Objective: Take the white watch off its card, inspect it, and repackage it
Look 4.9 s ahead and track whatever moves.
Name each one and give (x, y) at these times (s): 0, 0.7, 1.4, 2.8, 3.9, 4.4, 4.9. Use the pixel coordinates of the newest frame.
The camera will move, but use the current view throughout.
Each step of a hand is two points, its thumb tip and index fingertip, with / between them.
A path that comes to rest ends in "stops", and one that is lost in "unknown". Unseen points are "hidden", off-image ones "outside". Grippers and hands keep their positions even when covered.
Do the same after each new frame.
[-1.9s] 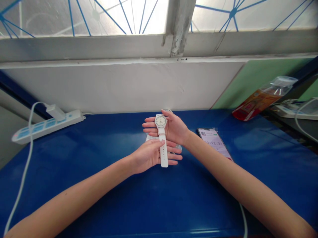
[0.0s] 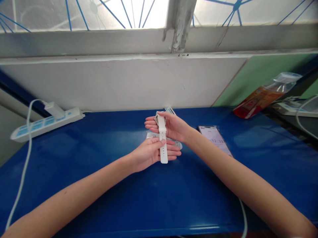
white wristwatch: (162, 135) (162, 135) (161, 123) (161, 132) (161, 123) (169, 139) (174, 136)
clear plastic sleeve with white card: (156, 136) (156, 136) (156, 136) (156, 136) (156, 136) (163, 142) (161, 139)
left hand: (169, 140)/(176, 144) (169, 141)/(175, 143) (153, 124)/(166, 128) (164, 135)/(175, 144) (161, 129)/(161, 138) (166, 149)/(167, 131) (162, 145)/(160, 130)
right hand: (156, 115)/(147, 117) (161, 111)/(147, 117) (158, 105)/(156, 111) (162, 104)/(145, 114) (157, 115)/(151, 119) (175, 146)/(165, 139) (182, 141)/(174, 136)

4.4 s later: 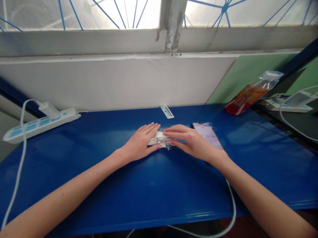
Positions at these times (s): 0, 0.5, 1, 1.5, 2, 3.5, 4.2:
left hand: (161, 146)/(163, 129) (158, 143)/(156, 128) (158, 143)/(158, 131) (157, 143)/(157, 132) (157, 142)/(156, 132) (158, 149)/(158, 132) (157, 146)/(159, 133)
right hand: (170, 143)/(161, 136) (177, 138)/(169, 133) (170, 142)/(162, 136) (176, 139)/(169, 137) (170, 140)/(164, 133) (166, 159)/(160, 134) (163, 168)/(159, 135)

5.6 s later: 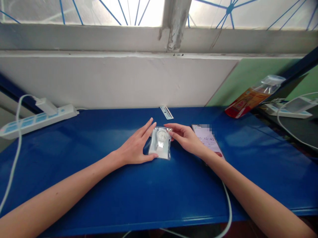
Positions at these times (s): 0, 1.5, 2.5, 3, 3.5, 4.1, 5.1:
left hand: (156, 155)/(157, 123) (154, 156)/(154, 129) (154, 155)/(155, 128) (147, 139)/(154, 131) (152, 151)/(155, 131) (154, 152)/(151, 131) (154, 155)/(151, 131)
right hand: (168, 132)/(162, 126) (165, 156)/(163, 127) (167, 147)/(163, 127) (169, 139)/(172, 141) (170, 148)/(165, 128) (172, 149)/(167, 128) (173, 150)/(168, 128)

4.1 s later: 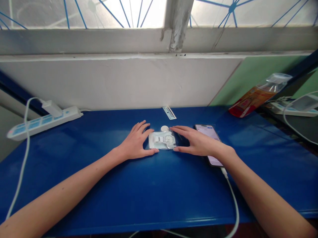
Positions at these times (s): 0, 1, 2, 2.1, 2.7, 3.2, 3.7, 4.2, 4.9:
left hand: (158, 152)/(154, 131) (158, 155)/(154, 132) (156, 146)/(154, 132) (156, 145)/(154, 132) (155, 145)/(153, 122) (155, 148)/(154, 129) stops
right hand: (175, 150)/(170, 128) (177, 151)/(171, 128) (173, 151)/(168, 127) (173, 150)/(165, 131) (175, 133)/(167, 125) (177, 146)/(172, 125) (173, 149)/(170, 129) (171, 148)/(169, 129) (172, 137)/(164, 127)

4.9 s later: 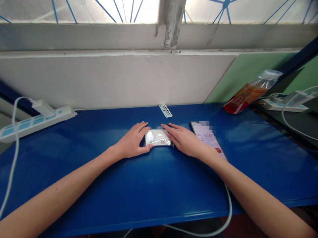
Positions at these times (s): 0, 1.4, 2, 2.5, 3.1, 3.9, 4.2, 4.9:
white wristwatch: hidden hidden hidden (169, 136) (172, 137) (182, 129) (182, 130) (156, 125)
clear plastic sleeve with white card: (158, 138) (154, 137) (154, 137) (154, 136) (154, 137) (155, 138) (156, 139) (148, 134)
left hand: (152, 146)/(151, 130) (153, 146)/(152, 129) (152, 145)/(154, 130) (151, 144)/(153, 129) (151, 145)/(153, 129) (151, 147)/(153, 130) (154, 148)/(153, 127) (161, 129)/(167, 137)
right hand: (168, 135)/(161, 125) (168, 138)/(162, 129) (166, 141)/(161, 138) (171, 141)/(165, 131) (173, 145)/(167, 134) (178, 115)/(174, 119) (179, 118)/(176, 115) (150, 111)/(146, 106)

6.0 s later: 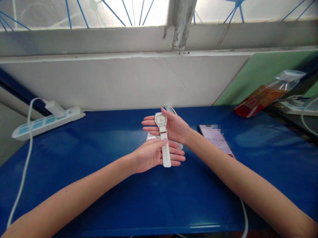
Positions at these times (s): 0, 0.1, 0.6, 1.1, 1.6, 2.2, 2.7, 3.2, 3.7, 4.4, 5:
white wristwatch: (163, 134) (164, 135) (163, 133) (163, 134) (161, 128) (163, 133) (163, 133) (162, 134) (162, 133) (160, 124) (160, 125)
left hand: (170, 139)/(178, 147) (170, 140)/(179, 148) (167, 138)/(177, 145) (167, 138)/(177, 145) (167, 134)/(171, 135) (171, 136)/(175, 145) (172, 139)/(176, 144) (169, 138)/(174, 144) (169, 138)/(174, 142) (158, 127)/(168, 129) (167, 134)/(173, 137)
right hand: (161, 109)/(145, 119) (160, 109)/(145, 120) (161, 108)/(147, 117) (161, 113)/(145, 119) (162, 106)/(157, 110) (155, 117)/(148, 112) (159, 112)/(147, 115) (164, 107)/(147, 117) (164, 107)/(147, 116) (157, 109)/(154, 114) (155, 114)/(152, 117)

